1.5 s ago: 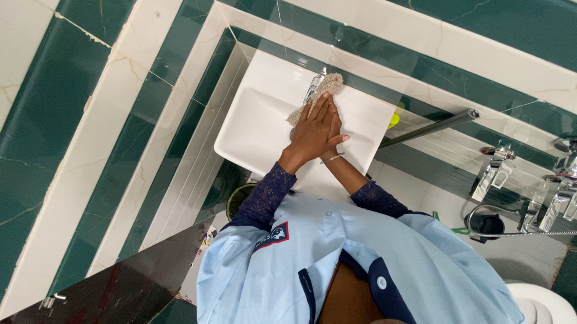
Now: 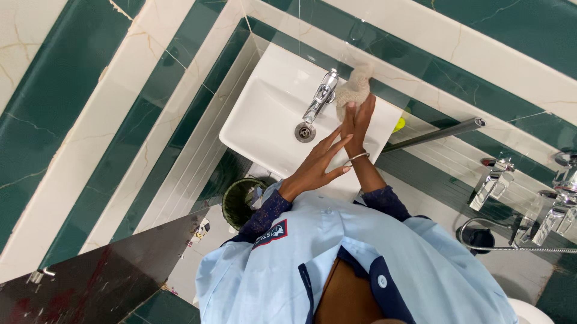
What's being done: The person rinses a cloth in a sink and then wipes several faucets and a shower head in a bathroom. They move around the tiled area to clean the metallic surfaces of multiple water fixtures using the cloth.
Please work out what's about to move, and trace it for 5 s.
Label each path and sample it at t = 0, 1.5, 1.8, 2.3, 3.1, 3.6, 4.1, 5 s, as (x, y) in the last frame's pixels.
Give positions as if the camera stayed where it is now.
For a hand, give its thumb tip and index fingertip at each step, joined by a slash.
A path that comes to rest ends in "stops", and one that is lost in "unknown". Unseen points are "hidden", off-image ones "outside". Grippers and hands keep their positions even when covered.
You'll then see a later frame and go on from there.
beige cleaning cloth: (352, 93) (308, 113) (333, 135) outside (575, 172) (522, 161) (569, 169) (540, 171)
left hand: (348, 171)/(350, 137) (333, 154)/(338, 143) (365, 184)/(373, 176) (439, 230)/(449, 226) (555, 205)/(553, 177) outside outside (512, 175)/(496, 157)
right hand: (351, 100)/(356, 92) (314, 121)/(323, 108) (334, 151)/(343, 136) (545, 171)/outside outside (549, 184)/(534, 165) (571, 176)/(544, 156) (524, 178)/(556, 179)

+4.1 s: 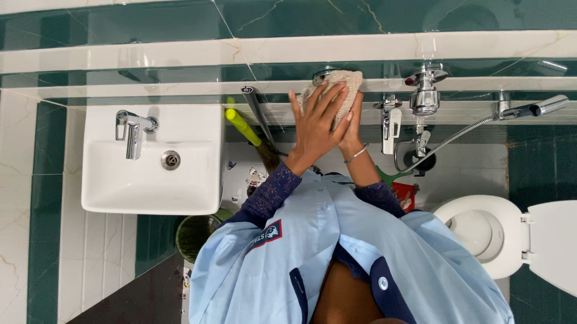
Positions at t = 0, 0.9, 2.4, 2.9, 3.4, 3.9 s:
beige cleaning cloth: (341, 90) (329, 102) (325, 132) (330, 140) (321, 144) (313, 147)
left hand: (349, 117)/(343, 90) (317, 115)/(307, 104) (324, 128)/(312, 130) (332, 118)/(318, 109) (354, 130)/(339, 116) (354, 169)/(344, 154)
right hand: (358, 91)/(334, 85) (317, 115)/(327, 105) (320, 137)/(337, 128) (333, 117)/(333, 109) (340, 114)/(326, 112) (332, 144)/(322, 142)

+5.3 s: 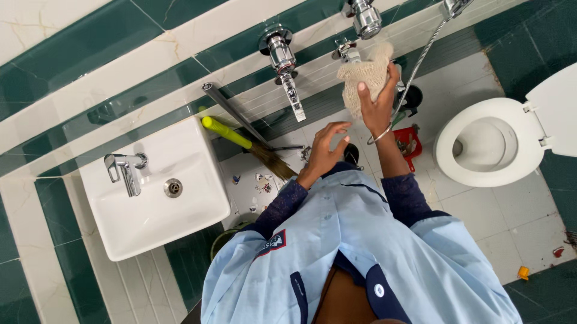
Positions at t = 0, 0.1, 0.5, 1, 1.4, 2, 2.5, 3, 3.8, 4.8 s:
beige cleaning cloth: (363, 81) (368, 47) (358, 12) (349, 19) (370, 8) (380, 30) (364, 13) (351, 39) (346, 27) (349, 65)
left hand: (348, 139)/(349, 127) (344, 117)/(341, 100) (360, 44)/(341, 24) (402, 27)/outside (386, 29)/(356, 4) (322, 47)/(344, 33) (386, 29)/(352, 9) (416, 33)/outside (339, 37)/(346, 33) (353, 64)/(341, 67)
right hand: (362, 84)/(387, 63) (360, 59)/(393, 29) (349, 30)/outside (384, 22)/(363, 11) (369, 5)/outside (339, 47)/(337, 33) (367, 20)/outside (375, 33)/(365, 25) (345, 32)/(350, 10) (348, 69)/(360, 60)

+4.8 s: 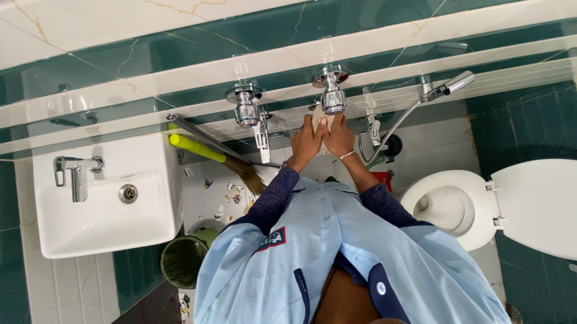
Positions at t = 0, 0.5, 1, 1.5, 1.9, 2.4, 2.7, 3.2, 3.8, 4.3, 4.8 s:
beige cleaning cloth: (323, 119) (326, 132) (326, 132) (326, 131) (326, 139) (326, 155) (325, 151) (328, 144) (328, 144) (326, 154) (379, 154)
left hand: (324, 121)/(314, 119) (321, 114)/(313, 111) (322, 133)/(316, 129) (319, 108)/(312, 109) (320, 125)/(313, 122) (321, 154)/(317, 151) (320, 138)/(314, 135) (318, 133)/(311, 118) (318, 132)/(315, 123) (319, 146)/(315, 141) (372, 160)/(374, 147)
right hand: (321, 122)/(335, 115) (325, 110)/(333, 105) (328, 128)/(335, 124) (331, 108)/(333, 115) (327, 119)/(331, 117) (327, 151)/(335, 150) (326, 134)/(331, 131) (331, 127)/(334, 110) (331, 123)/(325, 118) (334, 138)/(330, 135) (383, 147)/(397, 137)

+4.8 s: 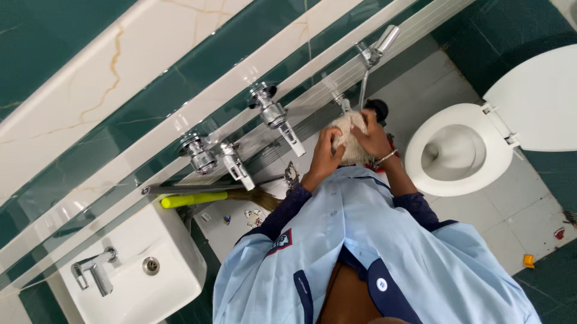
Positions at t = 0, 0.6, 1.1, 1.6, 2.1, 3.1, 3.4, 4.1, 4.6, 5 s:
beige cleaning cloth: (350, 137) (388, 25) (397, 18) (383, 42) (367, 66) (375, 42) (379, 43) (381, 52) (392, 85) (385, 88)
chrome handheld sprayer with hose: (384, 43) (384, 43) (384, 43) (384, 43) (384, 43) (384, 43) (384, 43) (385, 31) (388, 41) (379, 40)
left hand: (345, 146)/(340, 134) (387, 39)/(379, 20) (398, 31)/(390, 12) (381, 58)/(377, 35) (366, 86)/(386, 62) (371, 58)/(369, 41) (378, 62)/(378, 42) (389, 40)/(379, 26) (389, 41)/(383, 39) (382, 42)/(374, 37)
right hand: (352, 128)/(362, 112) (394, 28)/(386, 19) (404, 19)/(386, 21) (386, 46)/(384, 33) (372, 60)/(378, 47) (380, 22)/(392, 9) (399, 19)/(392, 18) (390, 41)/(386, 29) (382, 68)/(375, 32) (367, 73)/(377, 41)

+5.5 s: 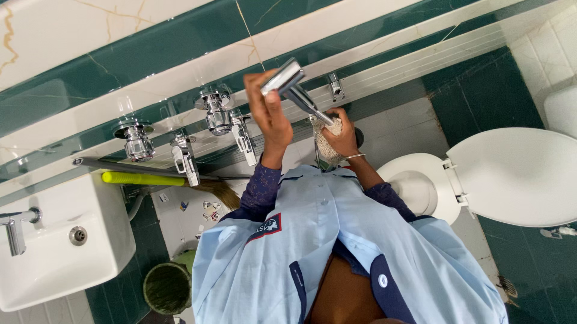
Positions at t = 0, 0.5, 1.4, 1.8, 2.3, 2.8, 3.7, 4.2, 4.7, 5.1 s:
beige cleaning cloth: (328, 140) (347, 149) (319, 190) (309, 216) (295, 194) (305, 154) (339, 155) (315, 134) (320, 142) (320, 143)
chrome handheld sprayer with hose: (287, 83) (146, 206) (313, 178) (297, 222) (292, 217) (260, 213) (294, 185) (297, 185) (307, 184) (309, 184)
left hand: (272, 93)/(279, 76) (89, 236)/(131, 194) (318, 171)/(313, 170) (303, 212)/(302, 216) (290, 209)/(286, 211) (252, 208)/(264, 199) (293, 177)/(285, 173) (298, 177)/(294, 175) (308, 177)/(304, 174) (309, 177)/(305, 175)
right hand: (323, 128)/(329, 112) (337, 144)/(343, 134) (310, 179)/(316, 161) (299, 221)/(302, 203) (292, 203)/(296, 188) (301, 157)/(303, 149) (342, 150)/(349, 144) (312, 120)/(324, 116) (317, 138)/(328, 127) (317, 141)/(328, 132)

